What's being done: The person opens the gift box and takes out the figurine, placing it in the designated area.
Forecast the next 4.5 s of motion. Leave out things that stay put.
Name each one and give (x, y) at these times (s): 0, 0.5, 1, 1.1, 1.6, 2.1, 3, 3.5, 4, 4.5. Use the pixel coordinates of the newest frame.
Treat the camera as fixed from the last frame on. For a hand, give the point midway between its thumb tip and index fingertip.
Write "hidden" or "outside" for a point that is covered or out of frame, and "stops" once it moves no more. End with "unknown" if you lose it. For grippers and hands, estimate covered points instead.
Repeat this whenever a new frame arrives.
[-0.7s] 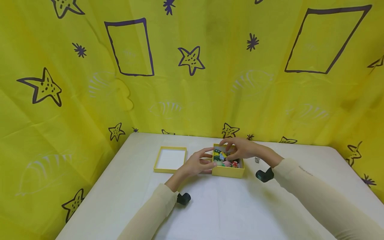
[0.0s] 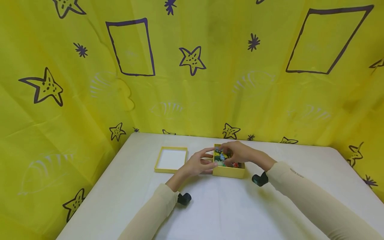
small light blue figurine: (223, 158) (223, 158) (223, 158) (223, 158) (222, 159) (223, 157) (228, 146) (230, 143) (233, 143) (244, 143)
right hand: (224, 158) (224, 160) (224, 160) (224, 160) (225, 160) (225, 158) (231, 149) (233, 146) (235, 146) (246, 146)

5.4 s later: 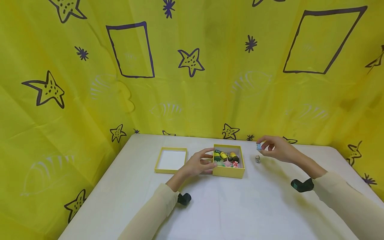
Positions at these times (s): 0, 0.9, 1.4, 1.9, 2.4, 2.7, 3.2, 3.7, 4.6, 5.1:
small light blue figurine: (259, 147) (266, 154) (264, 157) (263, 158) stops
right hand: (261, 150) (270, 156) (267, 158) (266, 159) (266, 159) (266, 159) (266, 159) (266, 158) (265, 153) (261, 151)

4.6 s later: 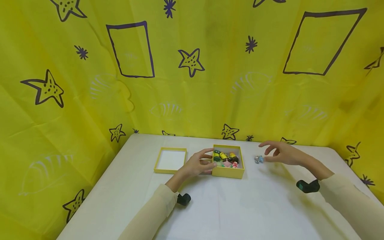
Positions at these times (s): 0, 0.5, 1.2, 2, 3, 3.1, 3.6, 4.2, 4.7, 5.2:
right hand: (265, 154) (261, 151) (251, 148) (236, 151) (227, 160) (227, 161) (227, 165) stops

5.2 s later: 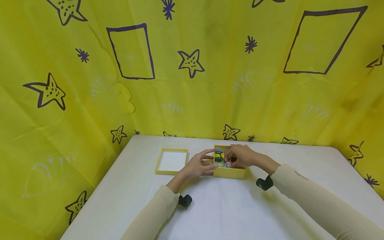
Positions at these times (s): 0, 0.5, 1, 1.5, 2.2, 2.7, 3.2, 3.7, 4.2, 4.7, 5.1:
pink figurine with green trim: (229, 164) (230, 159) (230, 155) (232, 152) (236, 151) (243, 151) (255, 152) (264, 156) (271, 160) (274, 167) (274, 172)
right hand: (231, 166) (231, 162) (232, 157) (233, 153) (237, 152) (245, 152) (256, 152) (266, 156) (272, 160) (276, 167) (276, 170)

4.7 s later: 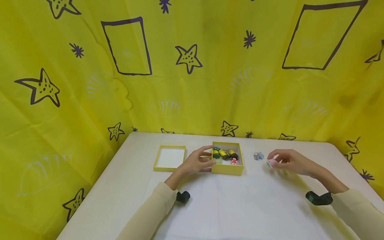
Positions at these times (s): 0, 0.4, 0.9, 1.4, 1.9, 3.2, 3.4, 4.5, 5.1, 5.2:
right hand: (273, 163) (274, 166) (273, 167) (271, 167) (271, 166) (274, 156) (271, 153) (240, 148) (232, 156) (231, 158)

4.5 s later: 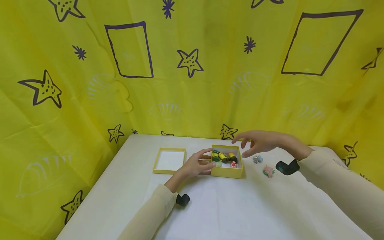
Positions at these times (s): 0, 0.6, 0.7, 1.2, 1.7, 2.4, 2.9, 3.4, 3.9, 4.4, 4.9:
red and pink figurine: (233, 165) (233, 165) (233, 165) (233, 165) (233, 165) (233, 164) (232, 163) (232, 161) (230, 158) (231, 154) (237, 153)
right hand: (240, 151) (232, 159) (231, 161) (231, 166) (232, 169) (234, 169) (234, 167) (233, 165) (231, 159) (232, 156) (237, 155)

